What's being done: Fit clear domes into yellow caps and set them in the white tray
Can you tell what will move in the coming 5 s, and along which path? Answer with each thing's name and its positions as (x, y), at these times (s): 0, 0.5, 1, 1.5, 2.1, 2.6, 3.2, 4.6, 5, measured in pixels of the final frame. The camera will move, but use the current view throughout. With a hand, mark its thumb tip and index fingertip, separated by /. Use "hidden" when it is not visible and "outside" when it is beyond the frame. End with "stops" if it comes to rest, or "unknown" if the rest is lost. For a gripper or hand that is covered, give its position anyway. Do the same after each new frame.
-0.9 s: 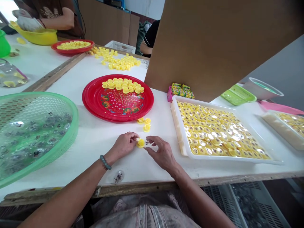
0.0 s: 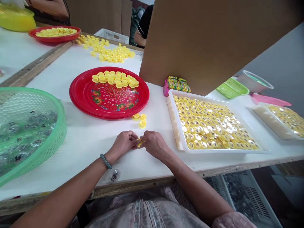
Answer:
yellow cap: (140, 143) (159, 143) (205, 134) hidden hidden hidden hidden hidden hidden
yellow cap: (136, 117) (136, 117) (136, 117) (136, 117) (136, 117) (136, 117) (136, 117) (134, 135) (135, 134)
yellow cap: (143, 117) (143, 117) (143, 117) (143, 117) (143, 120) (143, 123) hidden (140, 127) (140, 127)
yellow cap: (143, 124) (143, 124) (143, 124) (143, 124) (132, 126) (139, 126) (151, 129) stops
clear dome: (140, 142) (160, 142) (205, 134) hidden hidden hidden hidden hidden hidden
clear dome: (114, 175) (114, 175) (114, 175) (114, 175) (114, 175) (114, 175) (114, 175) (145, 156) (143, 145)
left hand: (142, 141)/(139, 139) (143, 138)/(138, 138) (143, 138)/(138, 138) (135, 129)/(137, 124) (126, 130)/(130, 120) (129, 135)/(132, 137) (150, 126)/(154, 125) (134, 137)/(138, 129) (144, 147)/(143, 148)
right hand: (143, 142)/(143, 144) (161, 146)/(161, 139) (206, 136)/(205, 133) (144, 121)/(148, 115) (136, 129)/(134, 121) (151, 124)/(142, 118) (159, 131)/(154, 121) (144, 162)/(145, 152) (143, 148)/(146, 141)

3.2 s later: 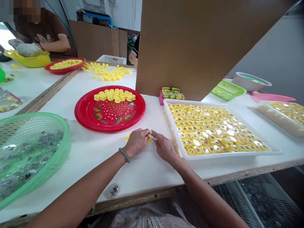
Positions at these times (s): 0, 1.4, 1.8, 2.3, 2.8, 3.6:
yellow cap: (128, 137) (131, 147) stops
clear dome: (114, 189) (144, 167) (141, 156) (138, 152) (139, 152) (139, 146)
left hand: (147, 136)/(150, 135) (131, 148)/(135, 140) (140, 157)/(140, 158) (136, 153)/(136, 152) (137, 153)/(138, 151) (129, 150)/(130, 144)
right hand: (156, 140)/(150, 131) (142, 173)/(142, 163) (140, 158)/(142, 151) (139, 153)/(140, 152) (141, 154)/(141, 152) (138, 149)/(135, 142)

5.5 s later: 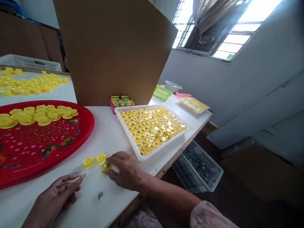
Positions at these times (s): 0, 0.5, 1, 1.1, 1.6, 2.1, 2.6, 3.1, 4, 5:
yellow cap: (105, 167) (165, 133) hidden hidden hidden hidden hidden hidden hidden hidden
yellow cap: (88, 162) (88, 162) (88, 162) (88, 162) (88, 162) (88, 162) (88, 162) (88, 162) (86, 171) (89, 184)
clear dome: (106, 165) (166, 132) hidden hidden hidden hidden hidden hidden hidden hidden
clear dome: hidden (106, 173) (106, 171) (104, 173) (97, 179) (94, 177) (92, 175) (94, 179) (101, 171) (91, 181)
left hand: (81, 180)/(79, 176) (81, 179)/(78, 179) (84, 179)/(82, 181) (85, 179)/(85, 181) (93, 183)/(97, 178) (90, 179)/(91, 177) (87, 178)/(87, 179) (90, 180)/(92, 181) (90, 174)/(88, 167) (81, 181)/(84, 184)
right hand: (107, 170)/(106, 164) (167, 133)/(166, 131) (107, 177)/(104, 177) (105, 177)/(103, 179) (99, 181)/(93, 179) (94, 178)/(95, 170) (92, 176)/(94, 168) (96, 179)/(90, 172) (97, 179)/(98, 171) (93, 182)/(87, 183)

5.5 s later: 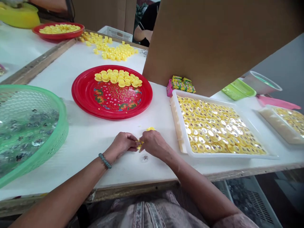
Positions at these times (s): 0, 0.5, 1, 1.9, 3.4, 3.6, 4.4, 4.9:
yellow cap: (140, 144) (163, 145) (234, 147) hidden hidden hidden hidden hidden
clear dome: (141, 144) (163, 145) (235, 146) hidden hidden hidden hidden hidden
clear dome: (145, 158) (145, 158) (145, 158) (145, 158) (149, 159) (149, 155) (149, 144) (146, 145)
left hand: (142, 143)/(138, 143) (137, 141)/(133, 137) (140, 142)/(135, 138) (139, 140)/(138, 141) (144, 145)/(143, 144) (148, 150)/(149, 150) (149, 143)/(149, 144) (147, 147)/(146, 146)
right hand: (139, 148)/(142, 145) (163, 149)/(165, 143) (231, 146)/(237, 147) (141, 135)/(139, 135) (146, 164)/(146, 158) (149, 159)/(149, 157) (152, 142)/(152, 144) (149, 145)/(146, 143)

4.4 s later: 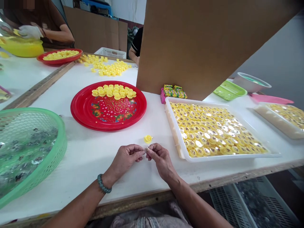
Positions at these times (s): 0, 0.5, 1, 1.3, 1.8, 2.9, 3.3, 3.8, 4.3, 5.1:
yellow cap: (148, 139) (148, 139) (148, 139) (148, 139) (151, 139) (142, 150) (143, 150) (144, 150) (144, 149) (176, 147)
clear dome: (145, 152) (143, 153) (146, 152) (144, 150) (159, 152) (142, 149) (143, 149) (144, 149) (145, 148) (180, 146)
left hand: (145, 151)/(146, 152) (143, 155)/(143, 154) (144, 152)/(143, 152) (144, 151)/(142, 154) (152, 142)/(158, 139) (139, 147)/(143, 149) (142, 150)/(143, 148) (142, 148)/(143, 147) (143, 148)/(144, 148) (141, 147)/(137, 145)
right hand: (148, 150)/(148, 152) (145, 152)/(142, 151) (149, 150)/(149, 151) (147, 155)/(146, 146) (156, 156)/(157, 150) (146, 151)/(140, 150) (147, 151)/(142, 153) (144, 154)/(141, 148) (145, 151)/(143, 151) (182, 152)/(182, 147)

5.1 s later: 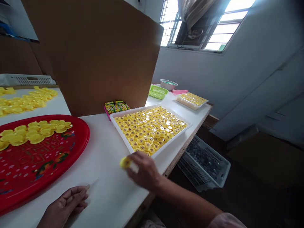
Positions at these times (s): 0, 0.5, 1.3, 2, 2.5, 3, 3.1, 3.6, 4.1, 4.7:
yellow cap: (125, 163) (156, 138) hidden hidden hidden hidden hidden hidden hidden hidden
clear dome: (126, 161) (157, 137) hidden hidden hidden hidden hidden hidden hidden hidden
bunch of yellow caps: (13, 137) (13, 137) (13, 137) (20, 138) (20, 144) (18, 155) (21, 155) (27, 156) (65, 197) (50, 213)
left hand: (87, 190)/(85, 188) (90, 186)/(86, 187) outside (4, 152)/(3, 138) (8, 157)/(13, 138) (7, 166)/(12, 149) (12, 167)/(13, 151) (29, 167)/(21, 152) (72, 206)/(60, 190) outside/(26, 216)
right hand: (128, 166)/(128, 161) (158, 139)/(157, 138) (67, 152)/(66, 151) (29, 143)/(29, 137) (21, 154)/(28, 140) (19, 166)/(26, 148) (21, 167)/(29, 149) (37, 163)/(40, 146) (82, 191)/(72, 182) (84, 190)/(79, 175)

